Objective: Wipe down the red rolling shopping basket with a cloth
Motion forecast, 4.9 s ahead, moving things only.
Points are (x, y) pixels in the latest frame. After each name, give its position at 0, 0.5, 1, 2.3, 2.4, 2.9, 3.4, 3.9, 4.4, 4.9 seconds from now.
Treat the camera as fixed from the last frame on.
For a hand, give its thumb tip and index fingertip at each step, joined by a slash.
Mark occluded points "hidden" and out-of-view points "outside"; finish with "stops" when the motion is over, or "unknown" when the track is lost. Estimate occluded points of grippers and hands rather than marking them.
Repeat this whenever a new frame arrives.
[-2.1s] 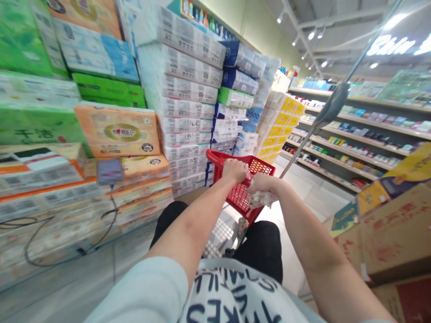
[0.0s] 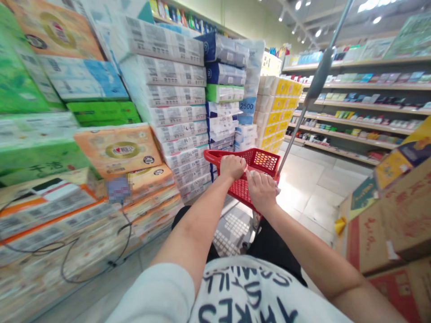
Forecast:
off-white cloth: (276, 190) (262, 190) (256, 189) (263, 192) (267, 189) (263, 194) (259, 192) (266, 193) (272, 193) (278, 194)
right hand: (251, 184)/(248, 170) (255, 176)/(253, 174) (255, 184)/(254, 176) (263, 173)/(263, 181) (261, 169)/(264, 181) (272, 187)/(268, 179) (263, 173)/(261, 178) (257, 179)/(258, 177) (250, 177)/(252, 174) (252, 178)/(251, 174)

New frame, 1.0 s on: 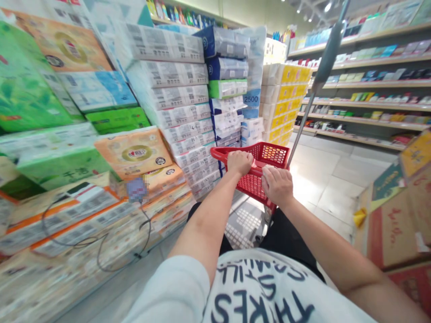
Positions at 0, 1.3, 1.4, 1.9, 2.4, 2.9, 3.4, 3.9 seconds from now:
off-white cloth: (265, 182) (272, 185) (277, 182) (272, 187) (269, 185) (275, 185) (282, 186) (289, 186)
right hand: (263, 177)/(262, 170) (271, 165)/(272, 173) (269, 161)/(273, 173) (281, 179)/(277, 171) (271, 165)/(270, 170) (265, 172)/(266, 170) (258, 171)/(260, 167) (260, 171)/(259, 167)

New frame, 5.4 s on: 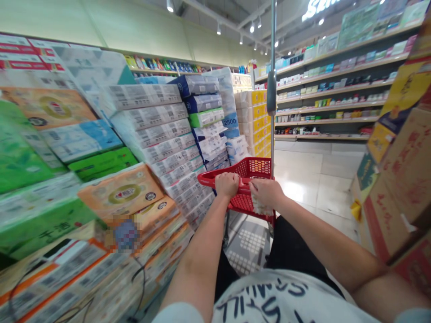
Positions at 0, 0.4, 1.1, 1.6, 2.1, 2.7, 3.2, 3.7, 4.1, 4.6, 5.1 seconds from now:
red rolling shopping basket: (242, 185) (243, 184) (244, 178) (250, 190) (253, 194) (253, 198) (251, 195) (247, 196) (250, 201) (261, 196) (261, 197)
off-white cloth: (259, 203) (255, 201) (259, 189) (247, 202) (232, 199) (242, 169) (235, 180) (239, 188) (234, 180) (228, 174) (223, 168)
left hand: (236, 175)/(237, 179) (233, 175)/(236, 178) (260, 186)/(257, 178) (243, 188)/(242, 191) (224, 183)/(224, 186) (232, 183)/(233, 183) (231, 188)/(230, 193) (236, 194)/(234, 196) (239, 198)/(236, 204) (230, 189)/(228, 195) (227, 187)/(225, 193)
right hand: (250, 186)/(253, 189) (249, 187)/(251, 191) (260, 172)/(263, 174) (253, 168)/(252, 172) (239, 186)/(230, 180) (244, 178)/(235, 166) (236, 185)/(231, 172) (243, 185)/(234, 178) (240, 176)/(231, 164) (232, 172)/(222, 163) (228, 169)/(218, 159)

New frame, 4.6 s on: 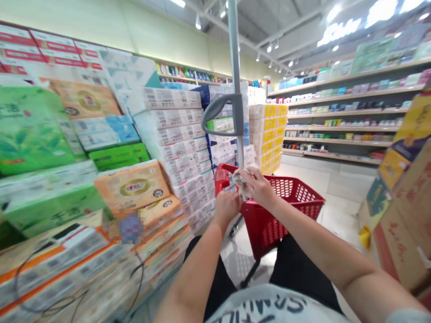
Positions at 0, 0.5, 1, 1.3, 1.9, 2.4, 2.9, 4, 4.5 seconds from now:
off-white cloth: (243, 180) (238, 173) (238, 175) (238, 149) (240, 179) (242, 186) (242, 197) (242, 215) (244, 216)
left hand: (240, 195)/(237, 201) (237, 193)/(235, 199) (237, 192)/(235, 198) (237, 190)/(235, 197) (238, 192)/(235, 198) (237, 191)/(234, 196) (228, 191)/(230, 194) stops
right hand: (247, 178)/(238, 169) (242, 175)/(234, 165) (240, 176)/(233, 167) (241, 157)/(233, 146) (245, 179)/(238, 168) (246, 188)/(237, 180) (247, 199)/(239, 191) (245, 217)/(238, 213) (247, 218)/(241, 214)

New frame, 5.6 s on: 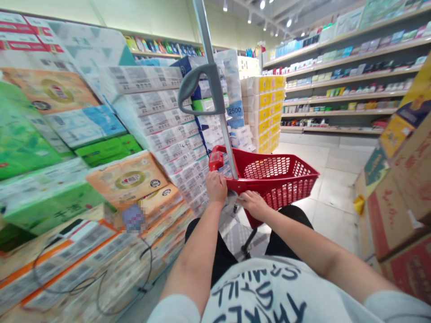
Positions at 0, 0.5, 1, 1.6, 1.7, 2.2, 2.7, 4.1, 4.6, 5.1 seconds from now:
off-white cloth: (237, 200) (240, 190) (242, 178) (241, 183) (245, 184) (248, 183) (249, 183) (232, 193) (239, 202) (241, 208)
left hand: (221, 176)/(226, 179) (221, 176)/(226, 179) (221, 176)/(225, 178) (220, 175)/(224, 177) (221, 175)/(224, 178) (218, 173)/(222, 176) (218, 171)/(220, 171) (228, 176)/(229, 175) stops
right hand: (241, 204)/(237, 201) (241, 194)/(236, 190) (244, 179)/(238, 173) (245, 184)/(238, 176) (251, 185)/(244, 177) (252, 184)/(245, 177) (254, 185)/(246, 177) (235, 199)/(231, 198) (240, 208)/(238, 209) (242, 212)/(241, 214)

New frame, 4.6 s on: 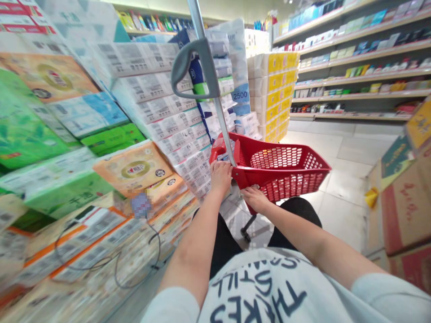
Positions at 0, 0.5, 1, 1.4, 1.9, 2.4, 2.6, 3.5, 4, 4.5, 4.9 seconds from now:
off-white cloth: (243, 194) (245, 199) (251, 198) (257, 186) (259, 183) (265, 184) (261, 178) (259, 174) (258, 173) (260, 174) (249, 173)
right hand: (244, 200)/(243, 200) (246, 203)/(245, 205) (246, 201)/(247, 203) (257, 190)/(254, 190) (261, 187)/(257, 185) (270, 188)/(263, 186) (265, 183)/(260, 183) (261, 173)/(255, 168) (259, 174)/(254, 167) (262, 176)/(257, 167) (255, 175)/(247, 167)

